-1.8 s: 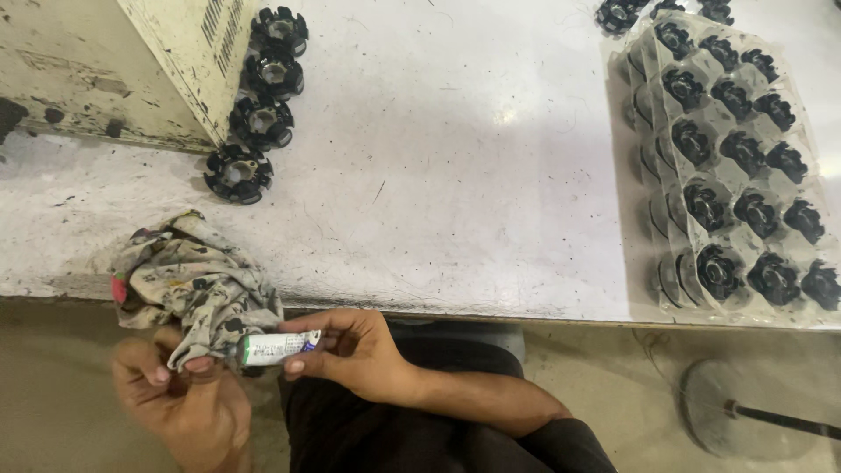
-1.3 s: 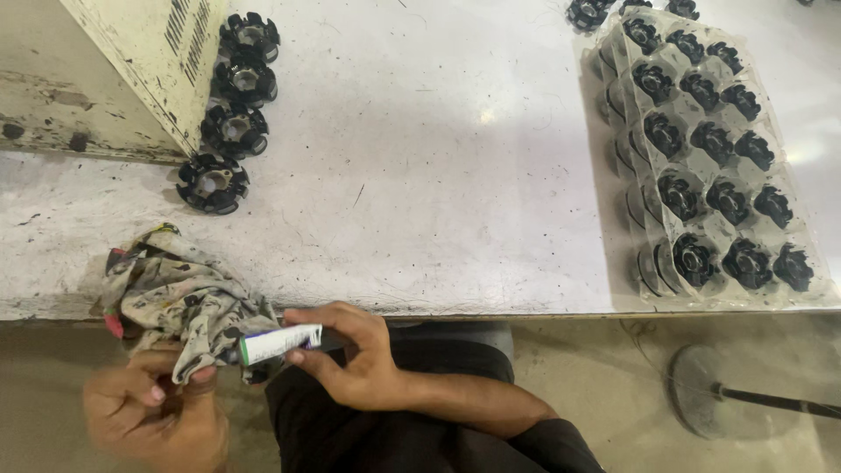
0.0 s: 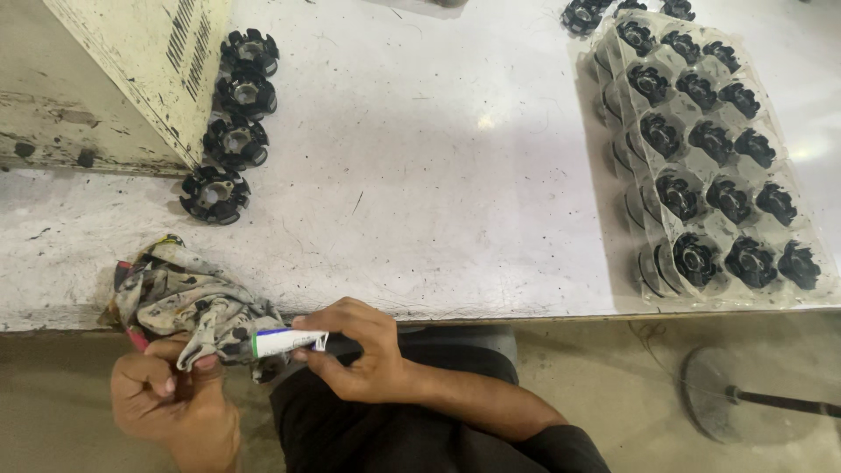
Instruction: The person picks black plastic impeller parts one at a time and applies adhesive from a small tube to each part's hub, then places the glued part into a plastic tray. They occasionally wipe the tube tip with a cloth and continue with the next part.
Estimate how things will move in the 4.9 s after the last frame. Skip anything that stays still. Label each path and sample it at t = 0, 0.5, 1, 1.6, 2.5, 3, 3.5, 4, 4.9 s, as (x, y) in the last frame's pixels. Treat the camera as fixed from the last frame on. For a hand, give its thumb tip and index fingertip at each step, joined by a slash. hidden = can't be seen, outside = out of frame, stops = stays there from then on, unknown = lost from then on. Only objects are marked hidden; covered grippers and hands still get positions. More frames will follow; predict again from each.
small white adhesive tube: (284, 342) (292, 335) (340, 279) (377, 273) (532, 207) (588, 183) stops
stained patterned cloth: (197, 305) (202, 304) (134, 293) (158, 255) stops
left hand: (212, 341)/(183, 387) (216, 339)/(182, 376) (71, 298)/(26, 298) (224, 249)/(196, 219) (268, 279)/(253, 278) (267, 274)/(254, 270) (264, 289)/(250, 287) stops
right hand: (303, 352)/(303, 324) (311, 339)/(307, 322) (357, 283)/(341, 273) (397, 276)/(374, 264) (545, 215)/(529, 202) (600, 196)/(589, 187) (606, 196)/(596, 188) (603, 198)/(593, 189) (600, 198)/(590, 190)

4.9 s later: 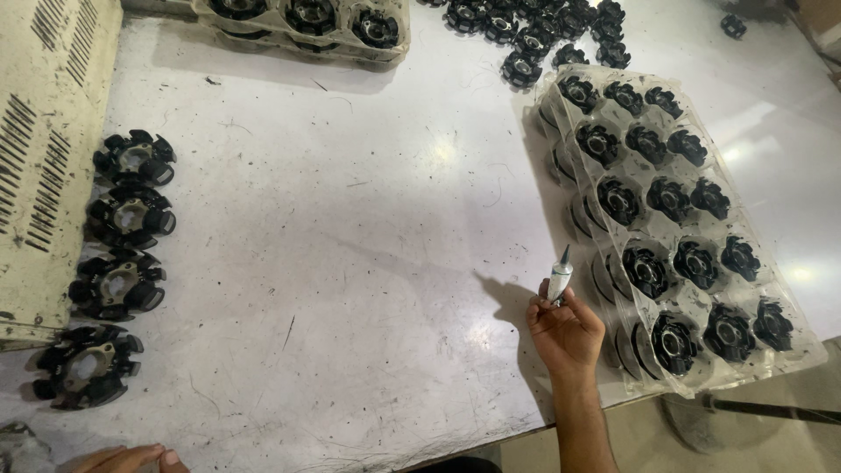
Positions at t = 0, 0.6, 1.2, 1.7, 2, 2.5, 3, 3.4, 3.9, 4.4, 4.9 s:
right hand: (571, 293)/(558, 282) (570, 293)/(557, 282) (567, 292)/(555, 282) (569, 294)/(555, 284) (565, 294)/(547, 284) (568, 295)/(555, 284) (569, 296)/(554, 286) (569, 296)/(552, 285) (566, 294)/(551, 284) (569, 296)/(556, 286) (570, 300)/(562, 308)

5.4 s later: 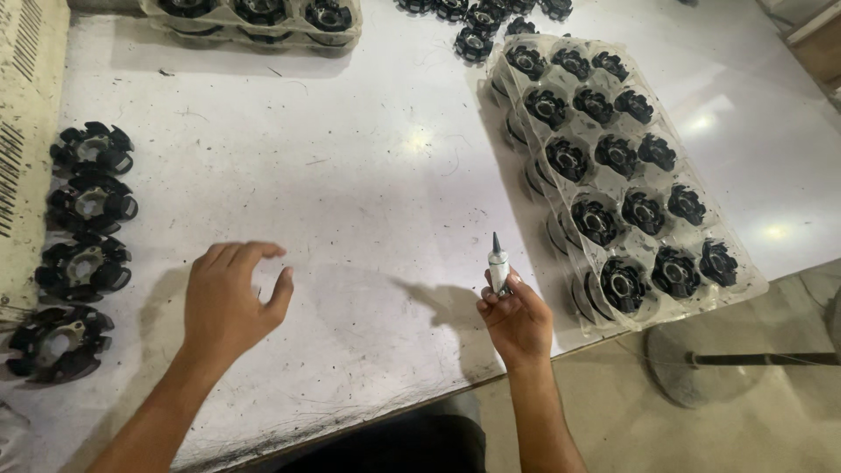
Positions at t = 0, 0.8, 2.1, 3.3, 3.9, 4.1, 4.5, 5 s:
small white adhesive tube: (498, 268) (481, 310) (380, 256) (378, 292) (378, 292) (378, 291) (382, 288) (393, 292)
clear plastic tray of impellers: (252, 21) (338, 198) (328, 171) stops
black impeller with metal hub: (188, 5) (188, 5) (250, 218) (284, 266) (284, 267) (281, 267) (264, 272) (275, 284)
left hand: (286, 274)/(277, 257) (330, 376)/(271, 324) (157, 211)/(218, 174) (255, 282)/(279, 229) (248, 274)/(275, 223) (244, 274)/(272, 222) (196, 276)/(232, 223) (209, 286)/(251, 236)
right hand: (515, 278)/(497, 265) (503, 315)/(478, 298) (393, 281)/(407, 244) (384, 302)/(405, 287) (386, 297)/(404, 287) (386, 295)/(406, 287) (390, 297)/(408, 284) (397, 303)/(422, 290)

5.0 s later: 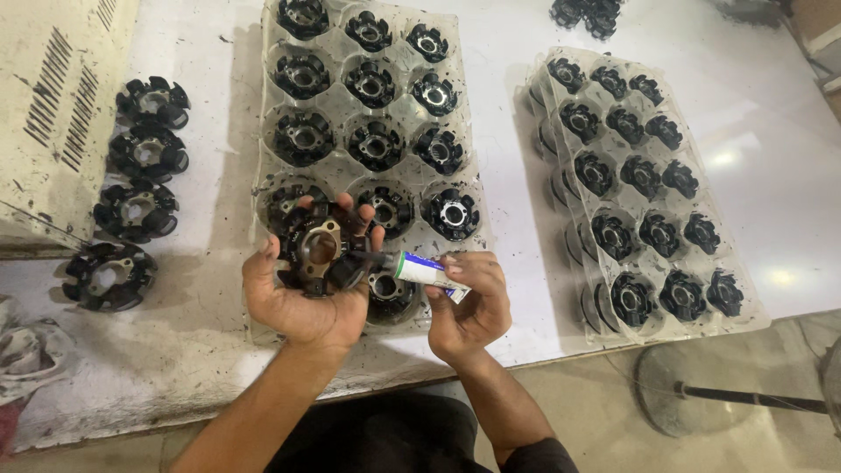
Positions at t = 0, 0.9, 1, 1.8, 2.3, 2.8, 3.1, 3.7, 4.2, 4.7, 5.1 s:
small white adhesive tube: (424, 271) (415, 279) (415, 278) (462, 254) (456, 230) (434, 212) (424, 191) (421, 191) (419, 194) stops
black impeller with metal hub: (322, 247) (324, 250) (324, 250) (301, 288) stops
black impeller with metal hub: (292, 206) (292, 206) (292, 206) (299, 210) (310, 195) (319, 135) (324, 119) (332, 127) (341, 134) stops
left hand: (268, 240)/(306, 201) (275, 237)/(316, 208) (272, 238)/(314, 208) (304, 236)/(296, 221) (330, 217)/(310, 196) (269, 123)/(311, 75) (276, 88)/(320, 69) (291, 102)/(338, 95) (311, 116)/(351, 108) stops
right hand: (426, 281)/(452, 272) (414, 288)/(441, 281) (413, 288)/(440, 281) (472, 269)/(491, 253) (461, 246)/(473, 225) (439, 228)/(457, 207) (426, 207)/(449, 191) (424, 204)/(446, 196) (422, 206)/(443, 198) stops

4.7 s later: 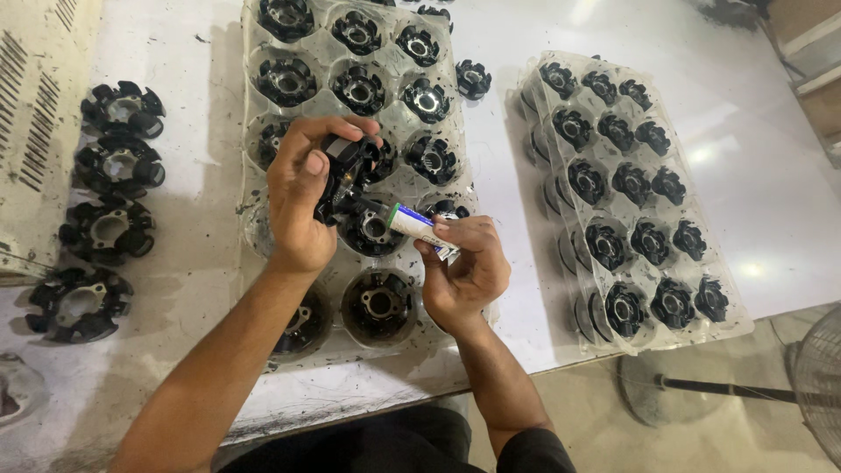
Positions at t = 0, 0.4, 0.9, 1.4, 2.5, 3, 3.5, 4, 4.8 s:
small white adhesive tube: (418, 226) (419, 226) (446, 233) (434, 238) (469, 225) (469, 208) (467, 205) (437, 242) (423, 246)
black impeller with metal hub: (342, 177) (340, 175) (337, 178) (340, 196) (309, 231) stops
black impeller with metal hub: (373, 227) (373, 227) (373, 227) (373, 227) (373, 227) (380, 229) (346, 174) (357, 198) (353, 196)
left hand: (314, 157)/(352, 141) (309, 153)/(347, 136) (272, 149)/(329, 132) (284, 167)/(331, 152) (288, 181)/(298, 181) (392, 260)/(373, 228) (337, 219)/(327, 133) (322, 180)/(355, 161) (322, 177)/(354, 164)
right hand: (421, 237)/(441, 233) (421, 238)/(445, 233) (445, 239)/(473, 238) (436, 245)/(462, 246) (470, 237)/(499, 231) (476, 223)/(494, 211) (468, 223)/(488, 207) (437, 254)/(463, 249) (424, 253)/(447, 253)

